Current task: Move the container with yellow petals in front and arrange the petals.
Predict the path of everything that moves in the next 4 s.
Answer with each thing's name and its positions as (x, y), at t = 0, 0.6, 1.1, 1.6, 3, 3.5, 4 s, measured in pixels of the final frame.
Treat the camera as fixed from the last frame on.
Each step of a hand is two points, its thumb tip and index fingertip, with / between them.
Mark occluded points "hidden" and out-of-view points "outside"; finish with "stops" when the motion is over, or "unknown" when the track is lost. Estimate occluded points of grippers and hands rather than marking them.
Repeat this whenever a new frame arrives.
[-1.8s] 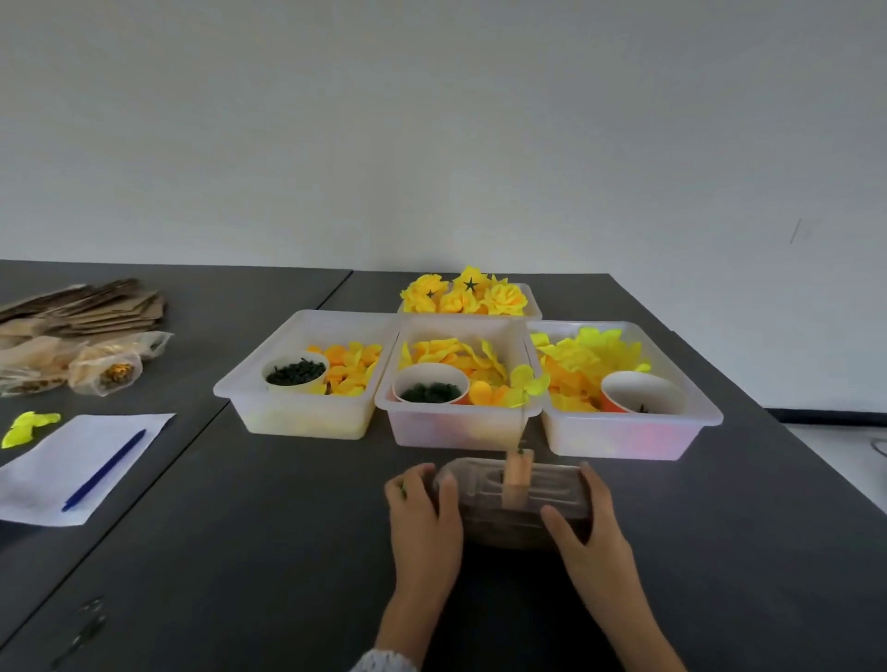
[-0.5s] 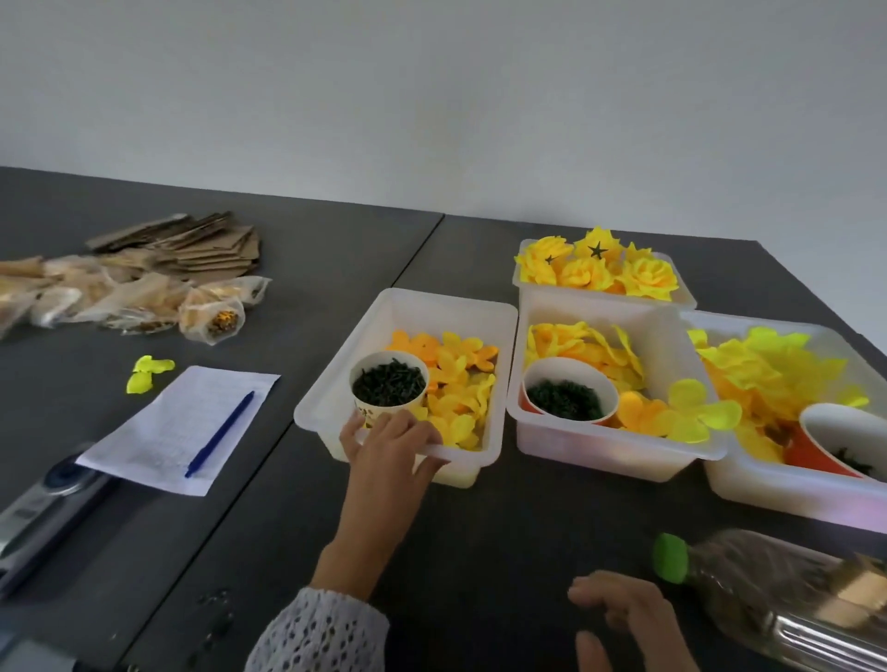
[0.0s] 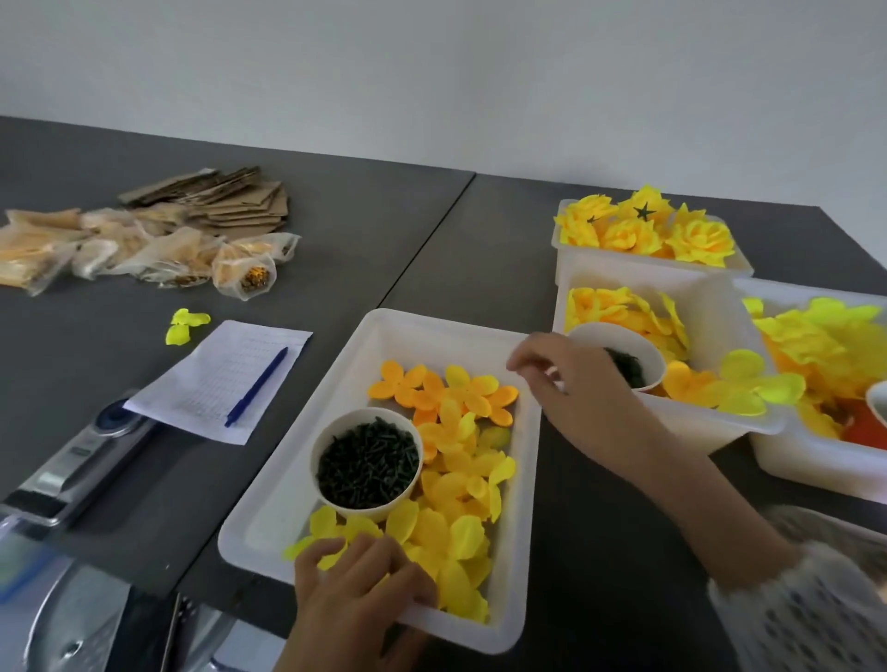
white plastic tray of yellow petals with a cup: (395, 478) (372, 545) (497, 598) (539, 541) (583, 542) stops
stack of orange-yellow fabric petals: hidden hidden hidden (647, 498) (638, 530) (673, 569) (691, 570)
left hand: (434, 598)/(424, 620) (317, 639)/outside (321, 551)/(343, 543) (408, 431)/(439, 439) (666, 510)/(675, 483) (645, 530)/(698, 544) (680, 530)/(712, 523)
right hand: (522, 365)/(504, 366) (520, 469)/(508, 455) outside/(613, 625) (626, 527)/(609, 507) (626, 503)/(637, 499) (654, 533)/(655, 543) (684, 535)/(668, 537)

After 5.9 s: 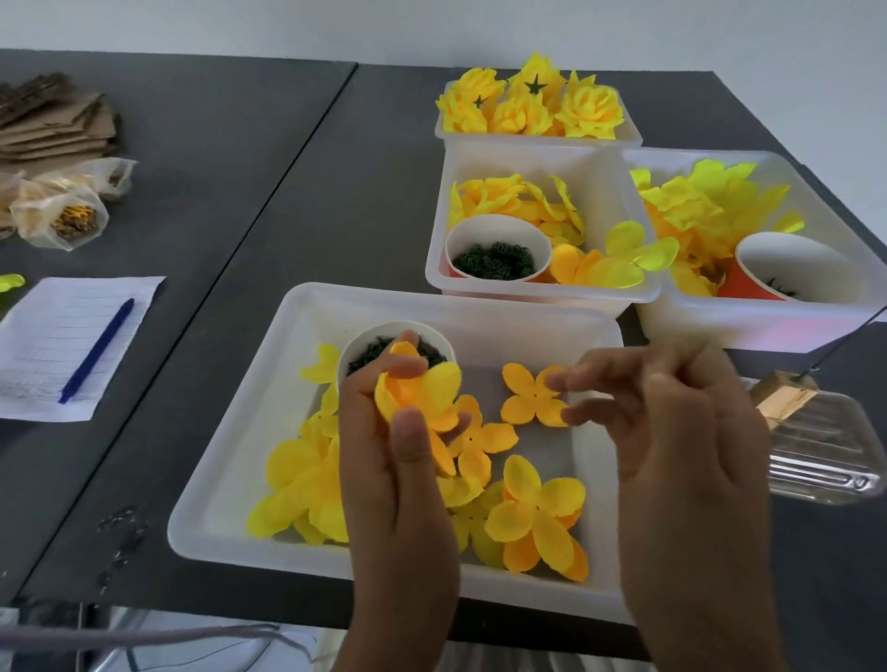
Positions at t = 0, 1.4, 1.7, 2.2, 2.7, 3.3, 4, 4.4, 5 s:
stack of orange-yellow fabric petals: (420, 399) (481, 389) (488, 389) (508, 375) (485, 377) (484, 390) (443, 381) (433, 397) (474, 424)
yellow fabric petal piece: hidden (508, 420) (511, 419) (522, 410) (505, 423) (513, 445) (500, 414) (497, 440) (556, 427)
left hand: (407, 391)/(431, 361) (468, 387)/(474, 434) (487, 384)/(489, 404) (515, 365)/(515, 351) (511, 347)/(507, 362) (504, 356)/(506, 362) (447, 351)/(463, 322) (444, 365)/(432, 340) (498, 384)/(483, 349)
right hand: (640, 374)/(611, 384) (508, 413)/(474, 430) (504, 408)/(476, 428) (506, 402)/(487, 428) (492, 423)/(472, 413) (500, 369)/(485, 397) (522, 393)/(524, 440) (513, 429)/(513, 473) (512, 403)/(548, 419)

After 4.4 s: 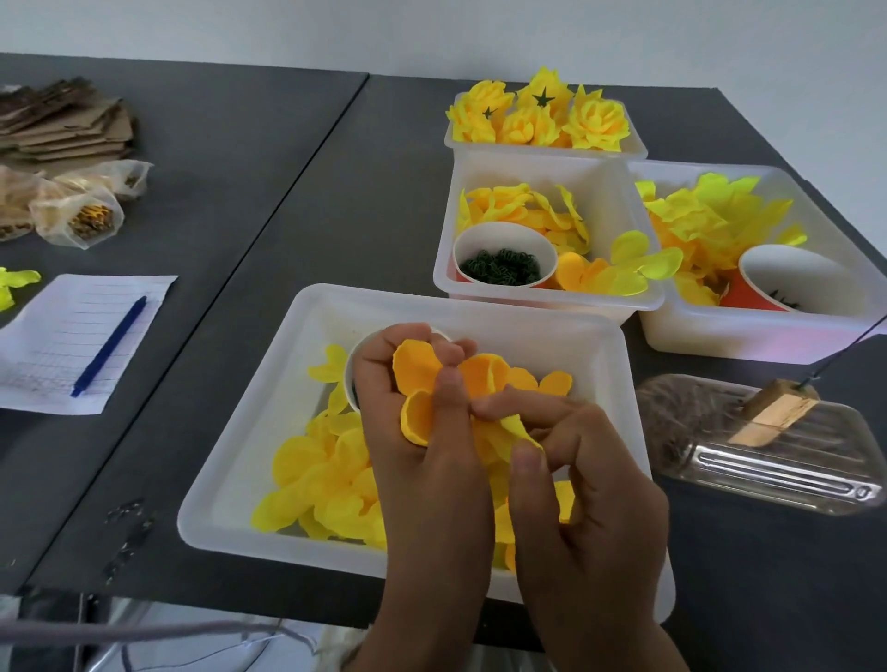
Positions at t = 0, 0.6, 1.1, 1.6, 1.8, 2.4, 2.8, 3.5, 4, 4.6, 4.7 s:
stack of orange-yellow fabric petals: (443, 392) (483, 419) (537, 427) (498, 408) (479, 414) (480, 407) (489, 399) (379, 365) (461, 389) (524, 417) (526, 416)
yellow fabric petal piece: (504, 435) (562, 422) (544, 419) (530, 416) (526, 415) (531, 408) (549, 400) (555, 446) hidden hidden hidden
left hand: (454, 362)/(443, 338) (507, 381)/(494, 346) (651, 471)/(586, 333) (500, 389)/(530, 406) (470, 379)/(493, 405) (494, 399)/(485, 381) (511, 382)/(499, 368) (390, 351)/(374, 346) (474, 372)/(466, 362) (558, 399)/(530, 392) (560, 401)/(543, 408)
right hand: (520, 424)/(520, 467) (520, 400)/(554, 415) (512, 406)/(520, 456) (508, 398)/(527, 443) (515, 412)/(529, 461) (506, 409)/(516, 421) (502, 365)/(504, 404) (527, 412)/(538, 472) (489, 415)/(472, 379) (530, 417)/(504, 393) (530, 417)/(508, 393)

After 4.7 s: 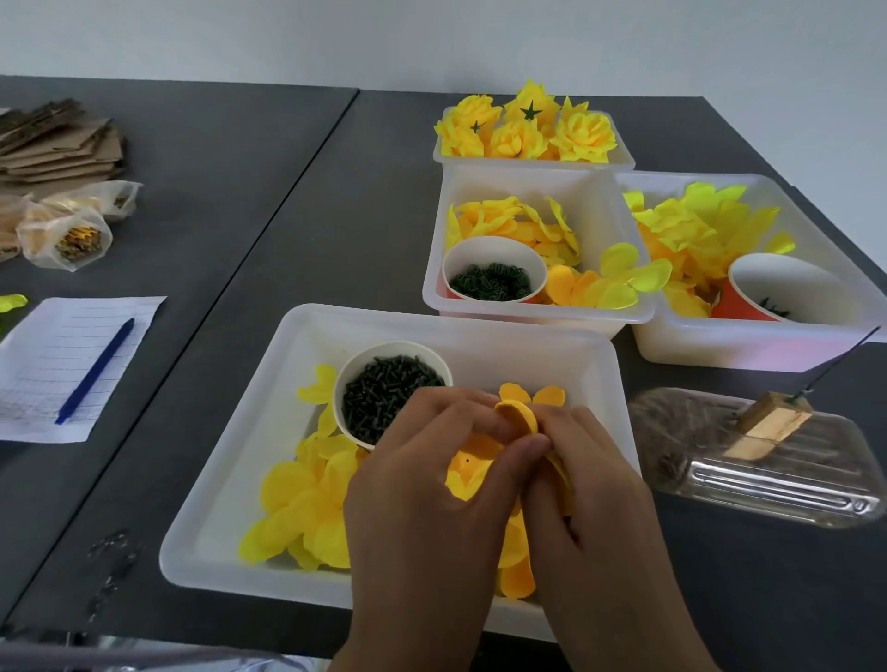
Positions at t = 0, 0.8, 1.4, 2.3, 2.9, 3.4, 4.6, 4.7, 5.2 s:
stack of orange-yellow fabric petals: (513, 443) (515, 478) (511, 479) (515, 459) (521, 477) (499, 456) (516, 505) (516, 502) (522, 472)
left hand: (546, 428)/(530, 434) (532, 435)/(527, 443) (523, 442)/(518, 437) (557, 439)/(528, 432) (526, 438)/(519, 439) (473, 418)/(489, 396) (546, 471)/(528, 455) (543, 468)/(530, 448) (541, 455)/(542, 458)
right hand: (518, 442)/(493, 420) (511, 458)/(480, 462) (518, 461)/(484, 458) (530, 461)/(495, 424) (531, 457)/(496, 457) (464, 497)/(490, 418) (525, 481)/(496, 493) (522, 471)/(497, 498) (519, 480)/(491, 488)

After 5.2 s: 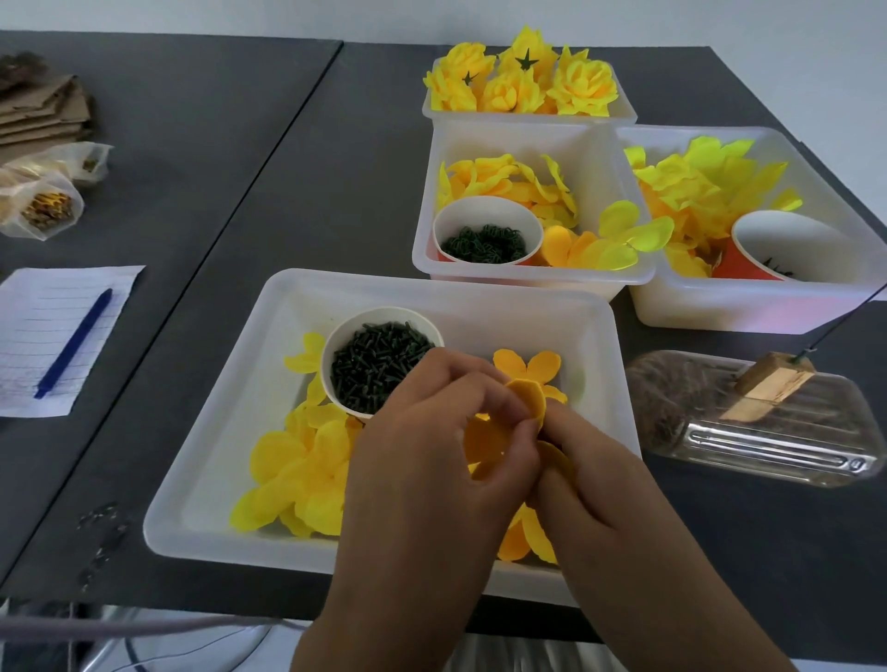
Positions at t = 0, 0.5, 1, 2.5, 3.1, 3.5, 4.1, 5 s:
stack of orange-yellow fabric petals: (516, 436) (526, 447) (535, 436) (494, 411) (481, 414) (550, 366) (503, 394) (575, 374)
yellow fabric petal piece: hidden hidden hidden (449, 440) (459, 433) (466, 429) (417, 438) (461, 496)
left hand: (535, 419)/(536, 421) (522, 415)/(517, 425) (507, 429)/(511, 416) (481, 415)/(477, 429) (467, 402)/(464, 449) (481, 404)/(469, 462) (483, 415)/(460, 475) (497, 490)/(494, 483)
right hand: (512, 445)/(483, 453) (518, 403)/(493, 467) (560, 391)/(538, 449) (476, 408)/(513, 429) (466, 423)/(472, 427) (528, 371)/(538, 401) (476, 398)/(507, 426) (544, 358)/(564, 365)

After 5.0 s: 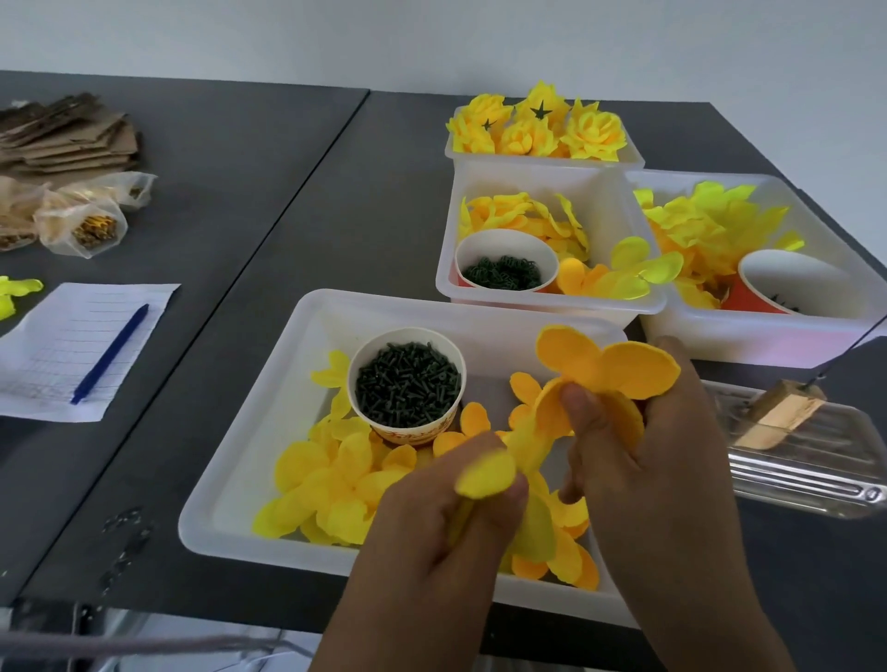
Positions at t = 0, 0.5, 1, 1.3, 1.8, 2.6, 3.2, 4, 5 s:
stack of orange-yellow fabric petals: (599, 384) (528, 425) (572, 408) (554, 422) (537, 476) (540, 489) (548, 491) (548, 476) (542, 466)
yellow fabric petal piece: (504, 478) (465, 484) (308, 512) stops
left hand: (531, 483)/(523, 484) (521, 446)/(495, 505) (375, 448)/(351, 421) (437, 385)/(444, 360) (588, 444)/(552, 450) (564, 459)/(556, 460) (570, 454)/(562, 455) (555, 459)/(542, 460) (547, 487)/(541, 455)
right hand: (570, 369)/(588, 376) (509, 428)/(533, 443) (548, 424)/(568, 425) (530, 434)/(529, 407) (512, 475)/(509, 439) (513, 501)/(505, 477) (521, 498)/(510, 456) (558, 449)/(523, 469) (539, 433)/(527, 446)

